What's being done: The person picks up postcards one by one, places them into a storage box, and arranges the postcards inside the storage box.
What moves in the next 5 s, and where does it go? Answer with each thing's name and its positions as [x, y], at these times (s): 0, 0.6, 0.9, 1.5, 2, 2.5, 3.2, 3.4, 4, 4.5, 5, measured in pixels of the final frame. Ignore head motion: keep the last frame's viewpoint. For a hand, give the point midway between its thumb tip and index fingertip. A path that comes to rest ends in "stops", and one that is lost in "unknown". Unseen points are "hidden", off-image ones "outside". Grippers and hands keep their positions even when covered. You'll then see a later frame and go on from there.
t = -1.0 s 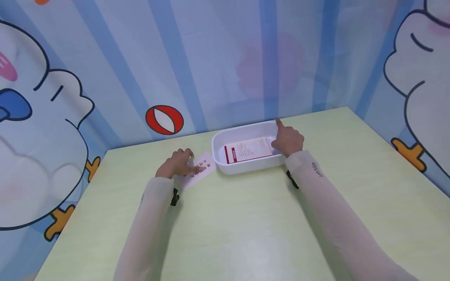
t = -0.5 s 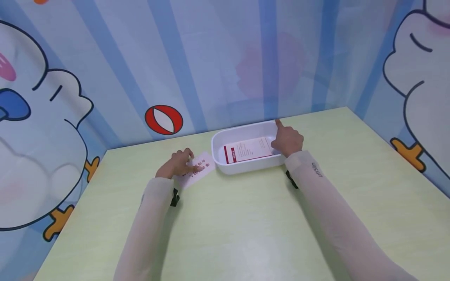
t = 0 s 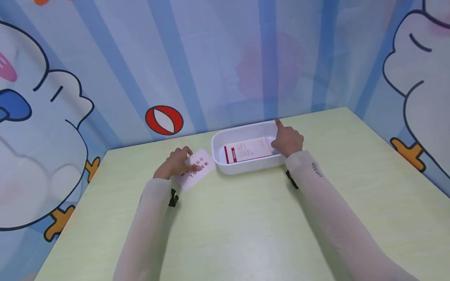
pink postcard with red characters: [194, 169] [191, 159] [190, 153] [197, 147] [210, 144] [224, 140] [236, 140] [241, 141] [243, 143] [247, 144] [248, 145]
left hand: [198, 160] [193, 149] [186, 144] [193, 138] [201, 135] [214, 130] [227, 128] [231, 129] [235, 130] [240, 130] [244, 136]

